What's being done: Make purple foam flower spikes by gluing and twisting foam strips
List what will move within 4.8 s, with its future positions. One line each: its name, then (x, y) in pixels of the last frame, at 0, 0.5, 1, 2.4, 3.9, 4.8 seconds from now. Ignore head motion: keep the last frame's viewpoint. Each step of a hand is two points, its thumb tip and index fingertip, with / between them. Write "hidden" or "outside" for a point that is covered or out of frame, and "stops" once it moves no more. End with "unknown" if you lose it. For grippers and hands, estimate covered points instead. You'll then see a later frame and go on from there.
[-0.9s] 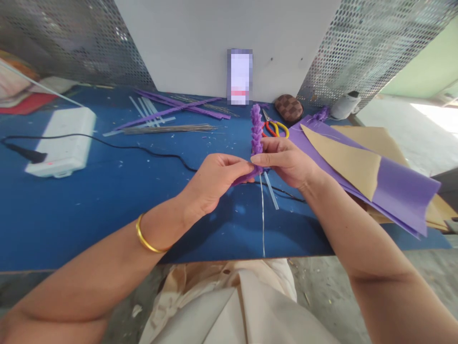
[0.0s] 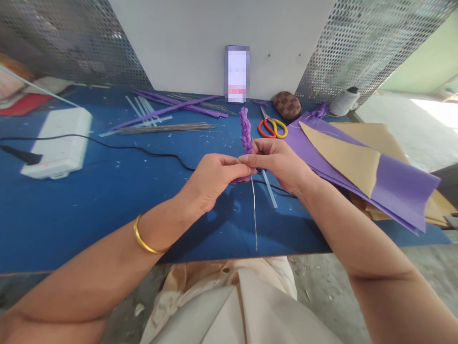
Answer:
purple foam flower spike on wire stem: (248, 145) (244, 145) (250, 148) (258, 143) (256, 139) (252, 142)
left hand: (257, 168)/(256, 173) (257, 166)/(255, 167) (256, 165)/(257, 166) (256, 166)/(255, 174) (250, 159)/(253, 167) (254, 166)/(254, 170)
right hand: (238, 159)/(256, 163) (249, 156)/(246, 157) (258, 161)/(243, 157) (254, 161)/(261, 162) (252, 156)/(250, 157) (244, 159)/(259, 159)

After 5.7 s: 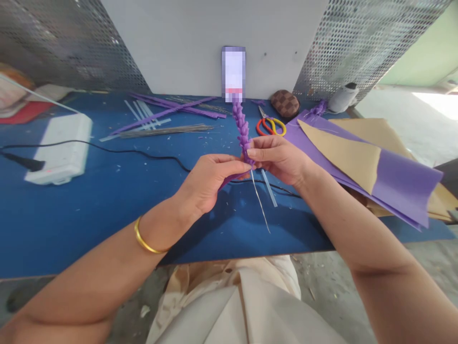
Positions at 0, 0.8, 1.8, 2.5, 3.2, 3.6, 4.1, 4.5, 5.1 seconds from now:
purple foam flower spike on wire stem: (245, 142) (220, 124) (199, 123) (156, 104) (175, 106) (173, 108) (173, 105) (170, 104) (165, 104)
blue hot glue gun: (263, 172) (263, 172) (262, 155) (252, 153) (242, 154) (238, 154) (238, 155) (237, 155) (232, 159)
left hand: (255, 165)/(253, 168) (229, 133)/(235, 140) (217, 124)/(223, 131) (178, 98)/(184, 112) (196, 104)/(205, 115) (196, 105)/(206, 117) (195, 102)/(204, 114) (190, 99)/(202, 111) (183, 96)/(197, 109)
right hand: (246, 154)/(250, 159) (241, 153)/(244, 155) (284, 159)/(276, 152) (261, 163)/(255, 156) (234, 166)/(242, 165) (234, 166)/(245, 166) (233, 166)/(251, 168) (233, 167)/(252, 169) (231, 168)/(249, 171)

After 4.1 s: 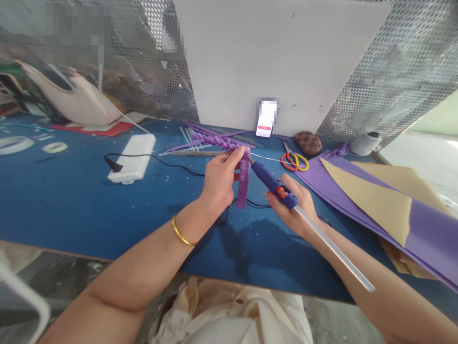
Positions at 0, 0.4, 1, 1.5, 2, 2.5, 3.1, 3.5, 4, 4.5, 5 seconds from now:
purple foam flower spike on wire stem: (233, 144) (231, 144) (227, 143) (226, 142) (224, 141) (221, 143) (236, 152) (254, 163) (275, 173) (285, 175) (291, 179)
blue hot glue gun: (276, 186) (275, 187) (273, 189) (272, 191) (270, 193) (267, 195) (278, 181) stops
left hand: (250, 145)/(250, 151) (247, 143)/(249, 149) (242, 140)/(246, 147) (239, 139)/(243, 146) (238, 140)/(241, 145) (233, 138)/(236, 145) (251, 150)/(251, 157) (272, 166)/(272, 173) (289, 189)/(287, 194) (291, 190)/(288, 202) (291, 201)/(288, 205)
right hand: (267, 193)/(281, 197) (267, 194)/(282, 198) (265, 195)/(280, 200) (264, 197)/(278, 201) (262, 200)/(277, 203) (260, 202)/(273, 204) (283, 190)/(280, 183) (290, 172)/(286, 169) (283, 187)/(277, 182) (289, 186)/(285, 184) (292, 192)/(285, 191)

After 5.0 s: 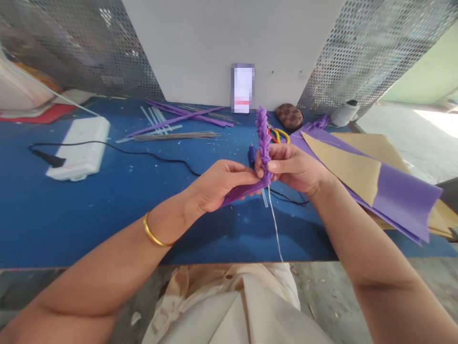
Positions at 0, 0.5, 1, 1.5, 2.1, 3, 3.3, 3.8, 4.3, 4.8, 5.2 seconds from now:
purple foam flower spike on wire stem: (265, 153) (262, 153) (258, 153) (256, 156) (261, 149) (251, 151) (252, 151) (242, 147) (242, 149) (248, 148) (250, 149)
left hand: (266, 177)/(264, 182) (265, 177)/(265, 181) (262, 175)/(262, 178) (264, 179)/(261, 180) (262, 176)/(261, 173) (264, 174)/(260, 174) (265, 174)/(261, 177) (257, 163)/(255, 164) (260, 165)/(255, 169) (262, 170)/(258, 171) (261, 169)/(256, 173)
right hand: (265, 167)/(260, 167) (259, 171)/(262, 167) (248, 167)/(262, 163) (251, 152)/(263, 164) (261, 159)/(257, 158) (252, 164)/(259, 163) (252, 165)/(259, 165) (254, 173)/(249, 155) (254, 175)/(249, 160) stops

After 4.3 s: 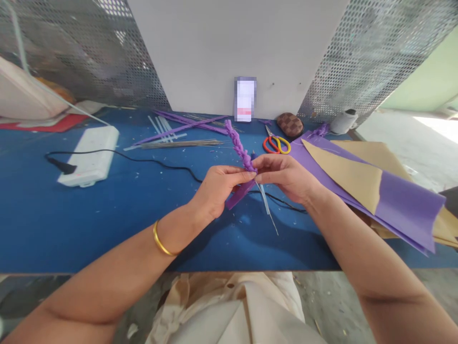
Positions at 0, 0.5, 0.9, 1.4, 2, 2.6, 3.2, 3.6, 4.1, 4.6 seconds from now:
purple foam flower spike on wire stem: (245, 158) (251, 157) (252, 158) (265, 157) (267, 160) (273, 163) (275, 168) (269, 169) (266, 163) (263, 164)
left hand: (262, 174)/(257, 177) (264, 178)/(260, 179) (263, 177)/(258, 181) (259, 177)/(260, 185) (264, 184)/(264, 191) (267, 187)/(266, 196) (267, 194)/(267, 200) (269, 194)/(269, 200) (267, 186)/(264, 192) (268, 192)/(266, 192)
right hand: (256, 183)/(251, 168) (259, 183)/(253, 170) (257, 182)/(253, 171) (265, 179)/(258, 171) (267, 179)/(264, 181) (272, 187)/(265, 189) (275, 195)/(269, 190) (269, 191)/(271, 193) (255, 185)/(263, 184) (250, 182)/(261, 184)

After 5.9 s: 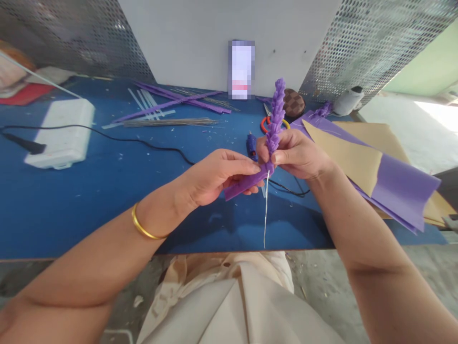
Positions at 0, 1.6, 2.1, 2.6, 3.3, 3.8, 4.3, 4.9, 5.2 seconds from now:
purple foam flower spike on wire stem: (273, 138) (258, 138) (262, 138) (257, 141) (256, 135) (231, 117) (219, 114) stops
left hand: (265, 167)/(265, 177) (263, 166)/(263, 168) (259, 163)/(263, 170) (257, 170)/(258, 177) (262, 168)/(259, 170) (251, 143)/(247, 145) (249, 136)/(246, 139) (246, 129)/(245, 137) (234, 117)/(233, 122)
right hand: (271, 160)/(266, 163) (252, 153)/(256, 159) (260, 160)/(259, 162) (253, 167)/(263, 165) (246, 161)/(263, 161) (244, 155)/(252, 158) (247, 154)/(250, 157) (243, 153)/(246, 150) (243, 152)/(245, 150)

